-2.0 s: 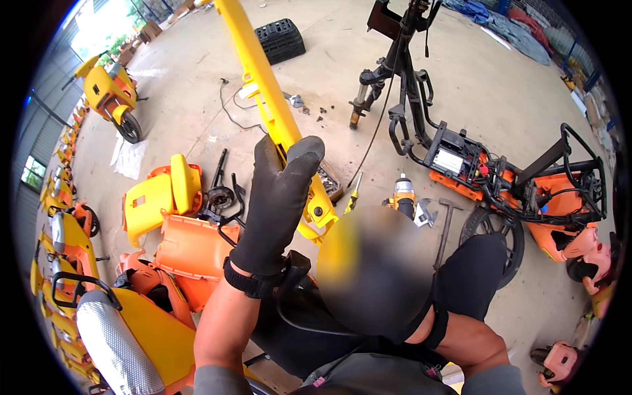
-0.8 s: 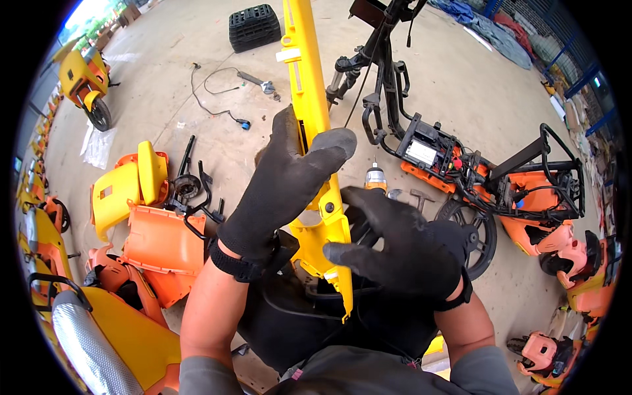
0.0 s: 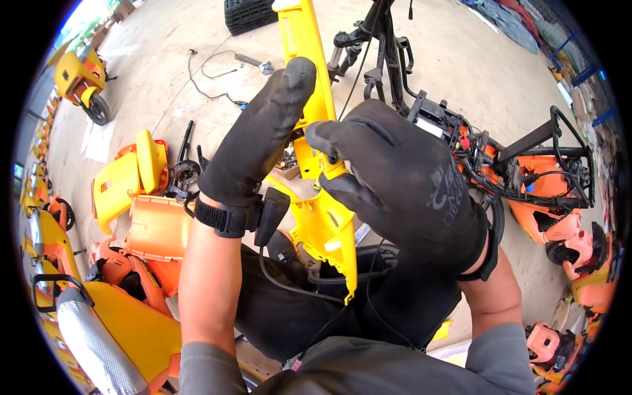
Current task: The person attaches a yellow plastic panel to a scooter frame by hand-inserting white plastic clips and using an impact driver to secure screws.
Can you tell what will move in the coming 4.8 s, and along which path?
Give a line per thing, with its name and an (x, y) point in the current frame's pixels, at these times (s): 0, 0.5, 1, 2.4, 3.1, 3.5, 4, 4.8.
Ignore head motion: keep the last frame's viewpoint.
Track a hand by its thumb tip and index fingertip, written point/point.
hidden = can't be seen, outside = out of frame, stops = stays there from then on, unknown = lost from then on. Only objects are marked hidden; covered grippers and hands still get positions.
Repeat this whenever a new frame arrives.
yellow plastic scooter panel: (316, 138) (319, 147) (322, 148) (298, 154) (310, 172) (305, 184) (330, 234) (290, 180)
left hand: (304, 80)/(317, 82) (329, 86)/(325, 86) (339, 98)/(320, 91) (302, 65)/(310, 31) (301, 82)/(308, 55) (316, 50)/(311, 28) (325, 127)/(337, 69) (323, 206)/(343, 170)
right hand: (340, 180)/(322, 135) (348, 185)/(328, 140) (344, 173)/(337, 133) (327, 190)/(327, 136) (318, 249)/(333, 218) (319, 236)/(328, 211) (345, 312)/(362, 280) (343, 326)/(329, 305)

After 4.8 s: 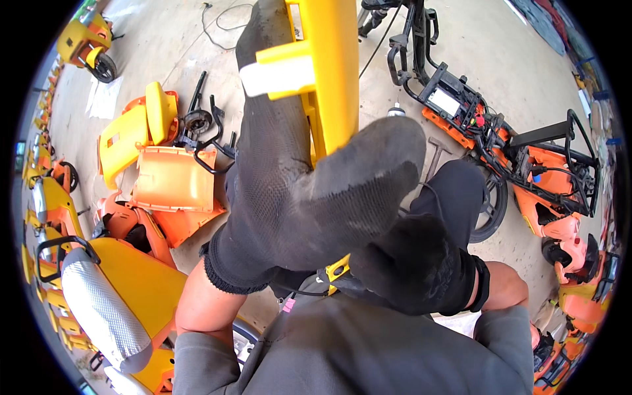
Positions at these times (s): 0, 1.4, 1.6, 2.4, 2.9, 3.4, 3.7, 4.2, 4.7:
yellow plastic scooter panel: (331, 123) (358, 123) (394, 154) (378, 123) (355, 109) (289, 74) (267, 79) (351, 75) (214, 89)
left hand: (365, 150)/(392, 118) (372, 142)/(271, 67) (399, 186)/(327, 115) (364, 144)/(343, 93) (350, 123)/(327, 66) (385, 74)/outside (411, 62)/outside unknown
right hand: (361, 273)/(352, 250) (347, 198)/(348, 184) (359, 219)/(355, 202) (340, 146)/(337, 129) (323, 142)/(325, 120) (333, 141)/(332, 113) (321, 145)/(316, 108) (389, 180)/(431, 147) (358, 257)/(378, 191)

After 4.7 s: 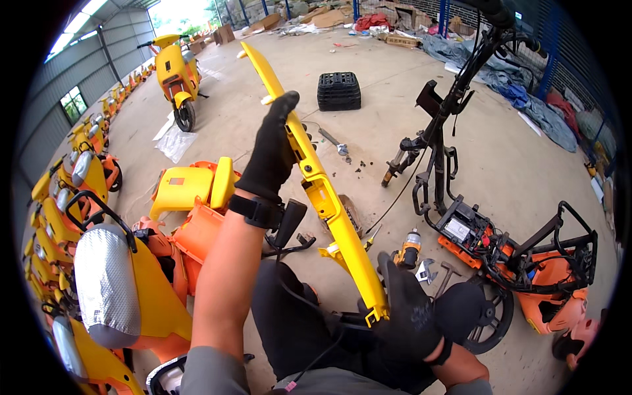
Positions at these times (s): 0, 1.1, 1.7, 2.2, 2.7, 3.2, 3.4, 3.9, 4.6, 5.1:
yellow plastic scooter panel: (316, 183) (355, 196) (358, 185) (352, 189) (353, 197) (347, 208) (351, 203) (369, 187) (367, 184) (362, 182)
left hand: (293, 97)/(295, 99) (350, 133)/(354, 149) (353, 138)/(356, 146) (346, 138)/(348, 152) (347, 147)/(354, 157) (336, 158)/(346, 159) (338, 153)/(349, 157) (371, 152)/(371, 136) (373, 176)/(371, 157) (360, 170)/(365, 158)
right hand: (367, 308)/(386, 260) (359, 265)/(374, 231) (359, 274)/(378, 234) (360, 276)/(371, 238) (360, 283)/(371, 249) (367, 301)/(369, 261) (368, 293)/(369, 254) (359, 271)/(374, 222) (356, 293)/(367, 257) (419, 252)/(423, 244)

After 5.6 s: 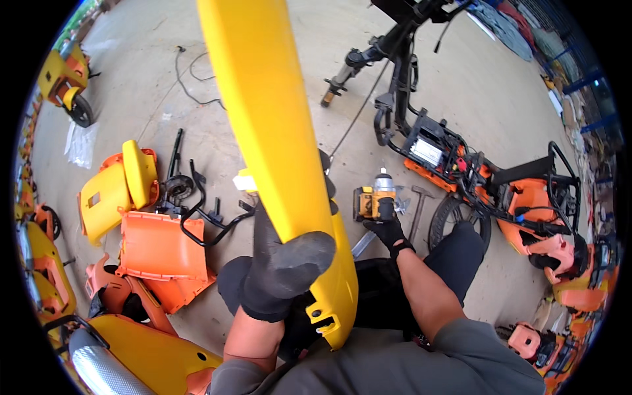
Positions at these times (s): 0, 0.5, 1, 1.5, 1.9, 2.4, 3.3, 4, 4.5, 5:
yellow plastic scooter panel: (308, 222) (312, 218) (322, 204) (337, 189) (350, 193) (351, 193) (361, 195) (367, 191) (366, 193) (374, 197)
yellow and black cordless impact driver: (379, 201) (380, 192) (450, 158) (547, 279) (502, 340) (480, 337) (476, 345) (473, 343) (470, 345) (469, 353)
left hand: (329, 237)/(299, 147) (339, 238)/(309, 158) (355, 226)/(318, 137) (381, 211)/(335, 110) (386, 213)/(337, 111) (390, 220)/(342, 116) (398, 217)/(347, 113) (398, 212)/(353, 112) (401, 214)/(354, 118) (405, 220)/(365, 128)
right hand: (367, 220)/(380, 204) (366, 198)/(374, 190) (428, 169)/(428, 158) (524, 260)/(525, 217) (466, 320)/(454, 279) (464, 328)/(450, 292) (487, 325)/(467, 295) (487, 312)/(461, 287) (484, 319)/(455, 290) (485, 328)/(458, 299)

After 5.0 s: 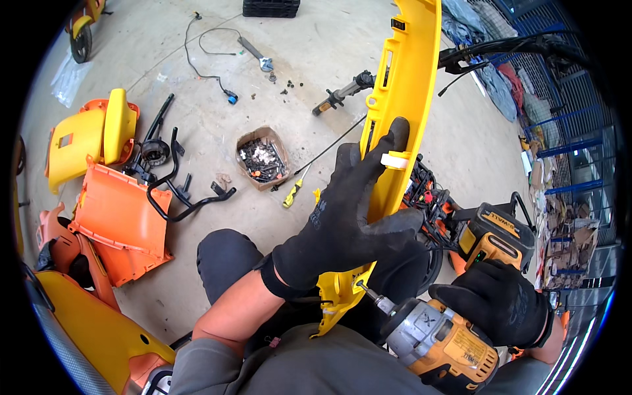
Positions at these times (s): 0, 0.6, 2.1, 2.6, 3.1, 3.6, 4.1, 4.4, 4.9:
yellow plastic scooter panel: (385, 196) (385, 197) (379, 198) (377, 198) (360, 195) (270, 220) (212, 251) (159, 263) (103, 234)
yellow and black cordless impact driver: (454, 331) (459, 322) (440, 339) (445, 346) (465, 342) (493, 265) (397, 178) (353, 196) (337, 202)
left hand: (403, 220)/(394, 140) (410, 221)/(395, 137) (408, 225)/(385, 145) (393, 216)/(383, 142) (390, 209)/(347, 120) (267, 150)/(263, 100) (168, 172)/(181, 163) (64, 193)/(81, 175) unknown
right hand: (458, 318)/(439, 290) (466, 305)/(445, 288) (439, 337)/(428, 303) (439, 335)/(433, 306) (450, 337)/(447, 301) (479, 269)/(478, 247) (362, 179)/(368, 165) (327, 187)/(334, 184) (330, 199)/(329, 196)

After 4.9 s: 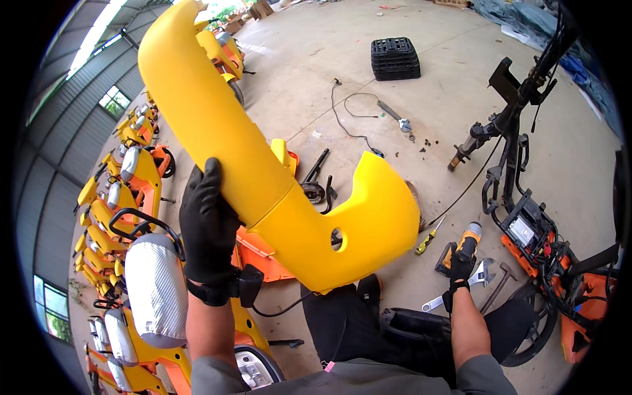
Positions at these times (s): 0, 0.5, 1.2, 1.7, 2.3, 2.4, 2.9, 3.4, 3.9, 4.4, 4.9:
yellow plastic scooter panel: (272, 205) (296, 223) (291, 228) (255, 224) (281, 194) (285, 192) (304, 192) (348, 201) (365, 164) (406, 152) (412, 149)
left hand: (229, 177)/(227, 152) (257, 175)/(261, 160) (214, 171)/(239, 158) (173, 203)/(183, 189) (231, 208)/(244, 181) (238, 210)/(249, 196) (253, 210)/(267, 207) (293, 239)/(314, 222) (378, 226)/(387, 201) (462, 251)/(464, 214) (468, 242)/(470, 208)
right hand: (461, 250)/(461, 248) (446, 262)/(458, 262) (428, 257)/(412, 264) (456, 241)/(447, 231) (452, 235)/(443, 226) (450, 236)/(440, 227) (448, 236)/(433, 229) (440, 238)/(421, 233) (405, 260)/(406, 251) (398, 260)/(397, 252) (396, 263)/(395, 256)

